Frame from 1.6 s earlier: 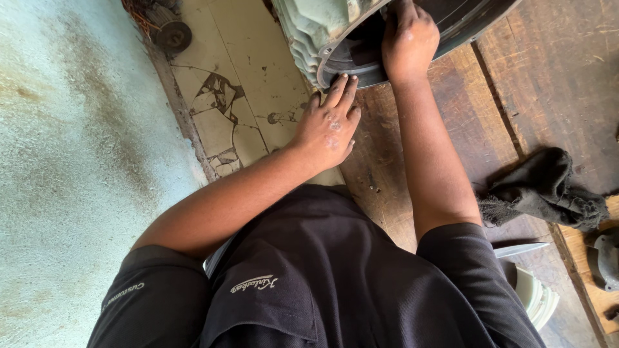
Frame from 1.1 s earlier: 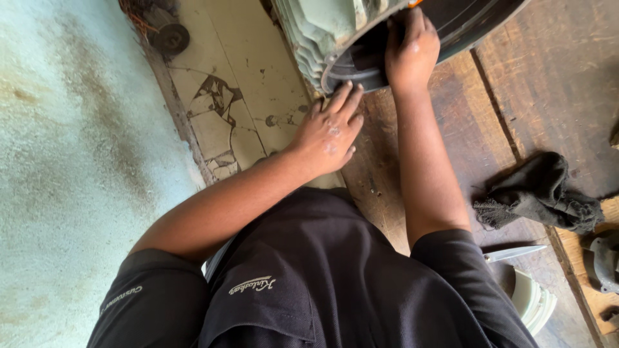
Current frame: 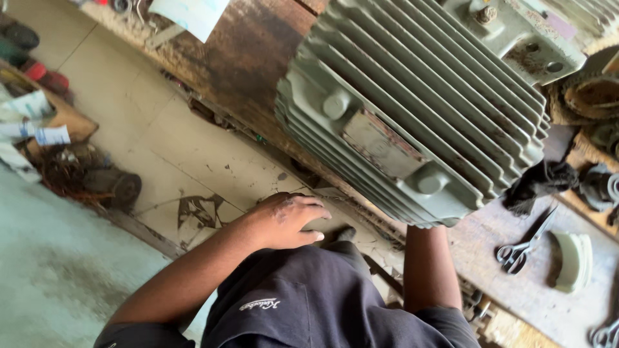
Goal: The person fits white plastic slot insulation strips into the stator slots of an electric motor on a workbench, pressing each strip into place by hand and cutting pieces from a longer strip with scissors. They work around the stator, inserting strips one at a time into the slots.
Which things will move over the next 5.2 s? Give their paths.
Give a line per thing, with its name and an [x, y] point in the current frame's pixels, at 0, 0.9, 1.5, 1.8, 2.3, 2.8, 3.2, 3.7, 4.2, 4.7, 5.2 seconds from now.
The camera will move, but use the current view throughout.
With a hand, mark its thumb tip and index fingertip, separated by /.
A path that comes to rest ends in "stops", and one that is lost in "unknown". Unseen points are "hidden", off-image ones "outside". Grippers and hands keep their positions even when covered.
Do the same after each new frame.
left hand: [321, 238]/[328, 214] [288, 171]/[294, 158] [287, 68]/[292, 71] [347, 108]/[347, 113] [366, 143]/[366, 149] [371, 144]/[363, 153] [368, 137]/[357, 150] [352, 125]/[361, 126] [362, 144]/[354, 154] [366, 142]/[359, 140] [370, 141]/[363, 140]

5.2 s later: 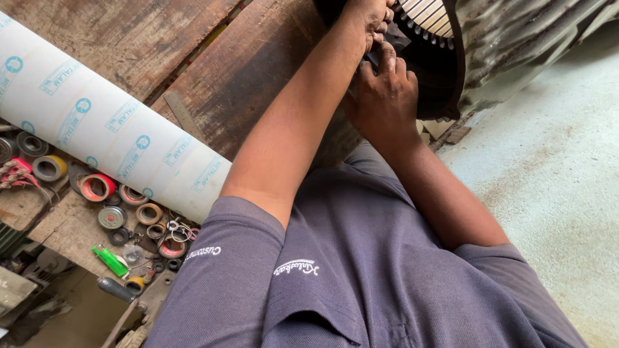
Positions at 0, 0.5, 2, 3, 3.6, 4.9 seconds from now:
left hand: outside outside outside/[407, 6] outside outside [524, 7]/[514, 15]
right hand: [343, 93]/[364, 62] [357, 94]/[368, 68] [353, 91]/[367, 71] [350, 96]/[356, 69] [372, 157]/[375, 144] outside

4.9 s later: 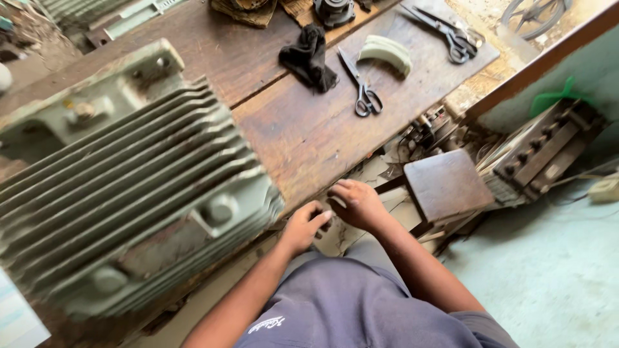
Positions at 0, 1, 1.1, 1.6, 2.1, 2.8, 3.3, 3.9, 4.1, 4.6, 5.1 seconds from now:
white plastic insulation strip: hidden hidden hidden [320, 141] [319, 157] [324, 138] [327, 142] [348, 163] [350, 176] [361, 182] [362, 186]
left hand: [327, 214]/[326, 218] [324, 125]/[324, 130] [319, 127]/[321, 130] [312, 149]/[309, 147] [304, 170]/[303, 168] [303, 162]/[300, 160] [304, 169]/[302, 168] [319, 186]/[317, 186] [323, 193]/[320, 191] [333, 197]/[331, 196] [334, 202]/[331, 199]
right hand: [331, 205]/[331, 197] [381, 59]/[382, 58] [380, 62]/[381, 61] [336, 135]/[319, 122] [333, 155]/[312, 143] [330, 157]/[311, 141] [331, 161]/[313, 145] [348, 189]/[330, 172] [349, 201]/[332, 184] [356, 207]/[343, 189] [358, 210]/[344, 192]

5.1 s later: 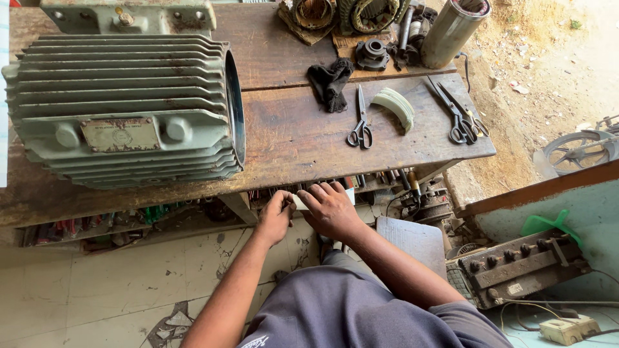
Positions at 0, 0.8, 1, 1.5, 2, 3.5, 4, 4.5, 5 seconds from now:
white plastic insulation strip: [321, 200] [317, 201] [317, 199] [313, 175] [322, 148] [322, 125] [320, 129] [317, 130] [311, 142]
left hand: [295, 205]/[294, 202] [291, 205]/[290, 199] [290, 202]/[290, 197] [296, 174]/[294, 172] [299, 153]/[301, 150] [300, 138]/[300, 133] [297, 143]/[296, 139] [296, 145]/[295, 142] [295, 150]/[292, 145]
right hand: [306, 215]/[300, 192] [300, 214]/[297, 190] [300, 212]/[298, 187] [309, 185]/[306, 163] [323, 154]/[315, 134] [319, 134]/[312, 114] [315, 136]/[308, 118] [318, 139]/[308, 118] [313, 148]/[301, 129]

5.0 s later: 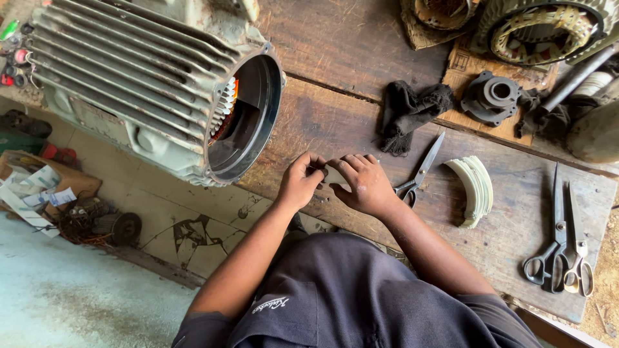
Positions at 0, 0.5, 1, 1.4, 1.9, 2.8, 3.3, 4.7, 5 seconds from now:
white plastic insulation strip: [340, 177] [343, 180] [340, 181] [325, 185] [324, 178] [321, 185] [320, 189] [317, 183] [317, 179]
left hand: [324, 172]/[324, 166] [319, 175]/[320, 170] [315, 184]/[318, 173] [308, 191]/[306, 177] [295, 187]/[295, 183] [301, 181]/[300, 176] [301, 181]/[301, 177] [303, 189]/[300, 179] [294, 189]/[291, 176]
right hand: [334, 189]/[330, 163] [329, 191]/[330, 170] [325, 189]/[328, 172] [313, 195]/[314, 178] [308, 194]/[307, 173] [313, 197]/[314, 171] [314, 203]/[308, 175] [307, 193]/[310, 177] [307, 191]/[310, 170]

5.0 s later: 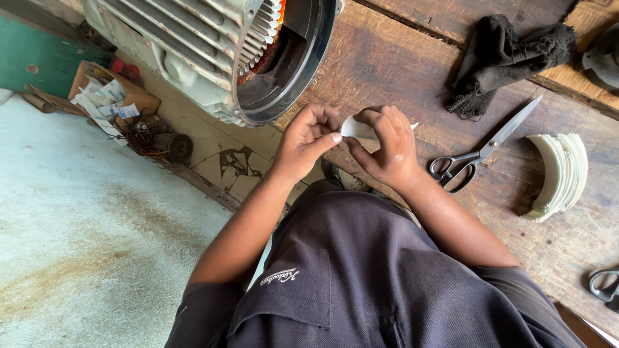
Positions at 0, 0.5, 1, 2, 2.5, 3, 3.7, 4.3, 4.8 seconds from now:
left hand: [338, 138]/[337, 122] [337, 127]/[339, 122] [338, 117]/[343, 116] [348, 113]/[349, 108] [352, 118]/[351, 113] [352, 120]/[353, 113] [340, 117]/[345, 114] [348, 135]/[347, 122] [348, 139]/[346, 120]

